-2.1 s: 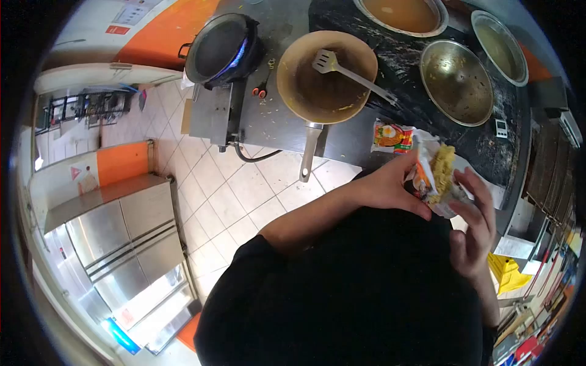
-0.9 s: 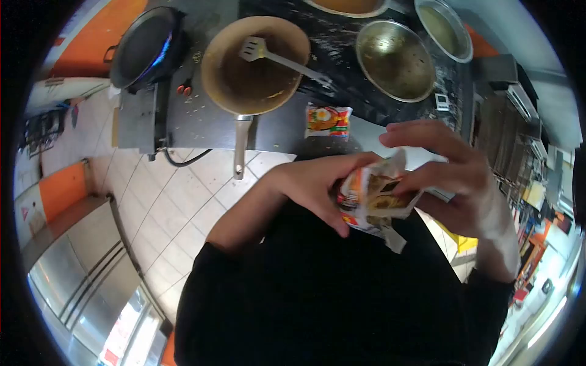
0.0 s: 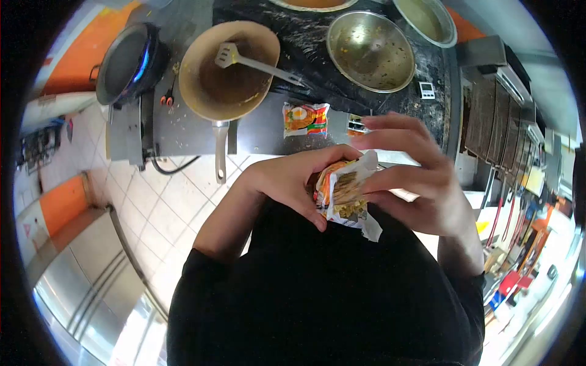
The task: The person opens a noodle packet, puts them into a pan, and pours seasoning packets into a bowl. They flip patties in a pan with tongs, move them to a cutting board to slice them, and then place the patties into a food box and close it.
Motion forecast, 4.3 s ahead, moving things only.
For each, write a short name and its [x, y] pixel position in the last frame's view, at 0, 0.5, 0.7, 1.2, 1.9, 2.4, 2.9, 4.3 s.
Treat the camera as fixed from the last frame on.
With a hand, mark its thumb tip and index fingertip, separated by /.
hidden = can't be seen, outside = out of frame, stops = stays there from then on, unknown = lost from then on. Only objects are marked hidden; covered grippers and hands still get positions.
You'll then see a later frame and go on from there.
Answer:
instant noodle packet: [343, 194] [313, 163] [201, 145] [95, 79] [96, 72] [65, 89] [264, 155] [286, 124]
instant noodle packet: [306, 119] [306, 119] [306, 119] [306, 119] [306, 119] [306, 119] [303, 119] [234, 185]
dry noodle block: [348, 210] [325, 145] [185, 131] [145, 96] [116, 68] [123, 66] stops
silver foil seasoning sachet: [353, 183] [368, 124] stops
left hand: [321, 233]/[366, 163] [340, 209]/[317, 133] [232, 166]/[213, 136] [99, 87]/[78, 83] [85, 73]/[89, 51] [64, 106]/[55, 106] [272, 162]/[262, 170] [237, 158]/[244, 149]
right hand: [372, 201]/[373, 186] [393, 130]/[390, 117] [387, 136]/[381, 129] [388, 138]/[383, 130] [388, 161]/[387, 153] [392, 153]/[390, 147] [314, 125]/[321, 123] [254, 176]/[253, 162]

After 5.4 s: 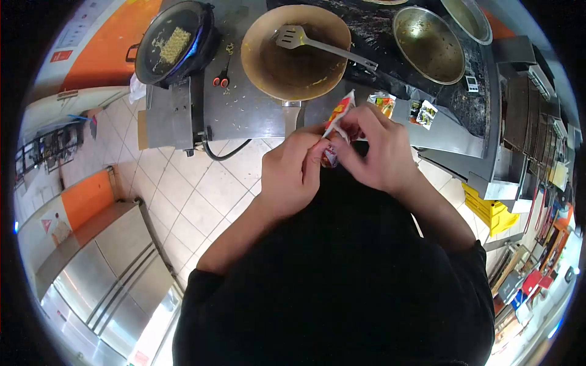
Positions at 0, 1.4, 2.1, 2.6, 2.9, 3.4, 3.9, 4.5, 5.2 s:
instant noodle packet: [337, 130] [336, 147] [334, 145] [353, 136] [382, 140] [384, 122] [387, 162] [359, 163] [150, 95]
dry noodle block: hidden hidden hidden hidden [376, 172] [365, 157] hidden hidden hidden
clear sauce and oil sachet strip: hidden hidden hidden hidden hidden hidden hidden [421, 166] [411, 97]
silver foil seasoning sachet: hidden hidden hidden hidden hidden hidden hidden [412, 141] [405, 100]
left hand: [324, 144]/[321, 139] [315, 142]/[313, 133] [297, 128]/[296, 114] [354, 178]/[353, 166] [356, 176]/[354, 177] [371, 180]/[346, 71] [363, 209]/[401, 126] [331, 206]/[376, 131] [153, 102]/[161, 63]
right hand: [338, 137]/[349, 127] [358, 166]/[357, 159] [365, 166]/[367, 161] [365, 160]/[370, 140] [384, 172]/[392, 164] [407, 149]/[407, 145] [404, 168]/[383, 137] [458, 147]/[435, 133] [435, 144]/[432, 141]

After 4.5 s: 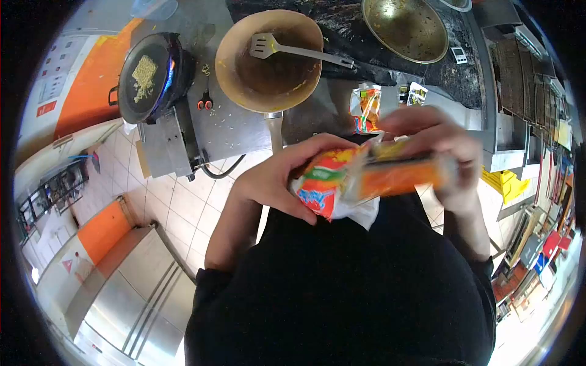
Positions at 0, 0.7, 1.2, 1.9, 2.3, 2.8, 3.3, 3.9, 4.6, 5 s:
instant noodle packet: [334, 185] [132, 148] [133, 97] [98, 92] [58, 126] [461, 174] [457, 237] [466, 251] [509, 218] [499, 203]
clear sauce and oil sachet strip: [401, 177] [397, 82] stops
silver foil seasoning sachet: [389, 149] [392, 87] stops
left hand: [314, 230]/[351, 143] [137, 163]/[136, 117] [133, 104]/[124, 92] [94, 102]/[83, 102] [65, 119]/[54, 121] [466, 192]/[467, 165] [374, 158]/[370, 161] [441, 177]/[438, 173] [453, 228]/[450, 228] [428, 196]/[417, 194]
right hand: [431, 165]/[406, 148] [429, 127]/[426, 124] [438, 136]/[427, 133] [434, 147]/[426, 146] [433, 150]/[425, 148] [452, 193]/[455, 182] [457, 244]/[456, 243] [463, 258]/[463, 258] [508, 219]/[506, 220] [500, 207]/[500, 209]

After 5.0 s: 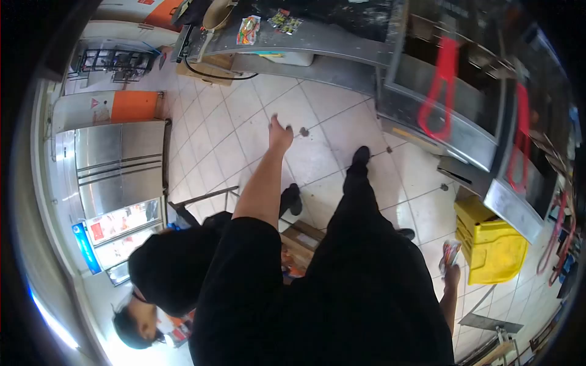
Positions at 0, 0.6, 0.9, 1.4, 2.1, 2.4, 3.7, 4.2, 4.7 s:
instant noodle packet: [248, 30] [246, 32] [339, 133] [470, 354] outside outside hidden hidden hidden
instant noodle packet: [450, 256] [419, 249] [436, 252] [472, 344] outside outside hidden hidden hidden
left hand: [290, 125]/[276, 115] [259, 46]/[251, 40] [336, 152]/[337, 143] [441, 350]/[458, 348] [495, 278]/[496, 275] [529, 265]/[532, 253] [461, 300]/[470, 289] [367, 270]/[361, 259] [320, 240]/[315, 236]
right hand: [448, 261]/[448, 267] [420, 253]/[419, 260] [428, 265]/[430, 261] [458, 349]/[464, 340] [433, 365]/[431, 364] outside [513, 306]/[512, 301] [460, 257]/[461, 253] [350, 119]/[347, 112]

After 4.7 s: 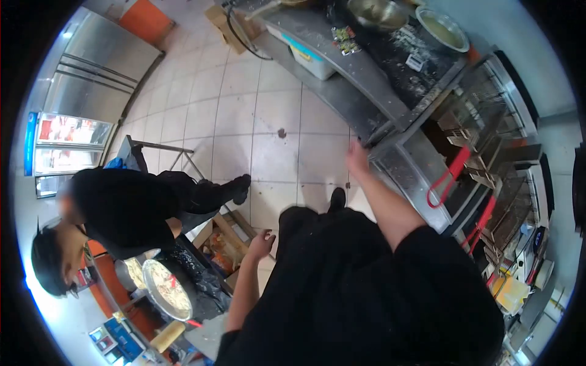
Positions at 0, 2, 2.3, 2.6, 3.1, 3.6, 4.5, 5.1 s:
silver foil seasoning sachet: [350, 48] [264, 43] [255, 18] [232, 1] outside outside outside outside
silver foil seasoning sachet: [340, 38] [260, 34] [252, 13] outside [197, 1] outside outside outside
left hand: [273, 239]/[268, 234] [259, 2]/[260, 6] [237, 7]/[237, 7] [218, 2]/outside outside outside outside outside
right hand: [349, 150]/[349, 143] [270, 41]/[272, 43] [258, 15]/[259, 17] [237, 2]/[237, 5] outside outside outside outside

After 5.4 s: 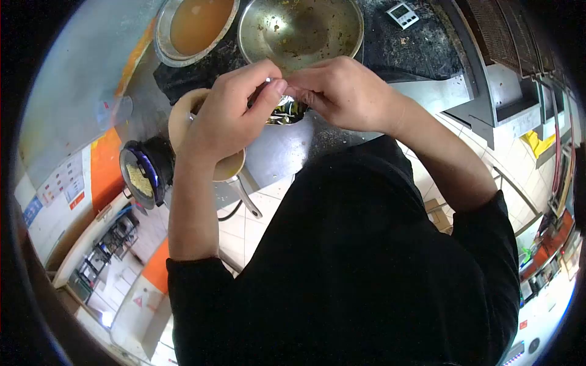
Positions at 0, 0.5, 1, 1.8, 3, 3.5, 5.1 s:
silver foil seasoning sachet: [286, 107] [290, 53] [308, 24] [302, 32] [291, 29] [298, 27] hidden
silver foil seasoning sachet: [286, 107] [290, 53] [308, 24] [302, 32] [291, 29] [298, 27] [414, 163]
left hand: [279, 83]/[277, 85] [283, 25]/[291, 29] [237, 34]/[238, 36] [273, 34]/[268, 31] [294, 30]/[288, 28] [285, 33]/[285, 33] [410, 168]/[405, 167]
right hand: [298, 95]/[290, 90] [303, 40]/[297, 35] [318, 4]/[317, 16] [312, 22]/[311, 28] [305, 18]/[306, 18] [317, 26]/[320, 25] [480, 213]/[478, 210]

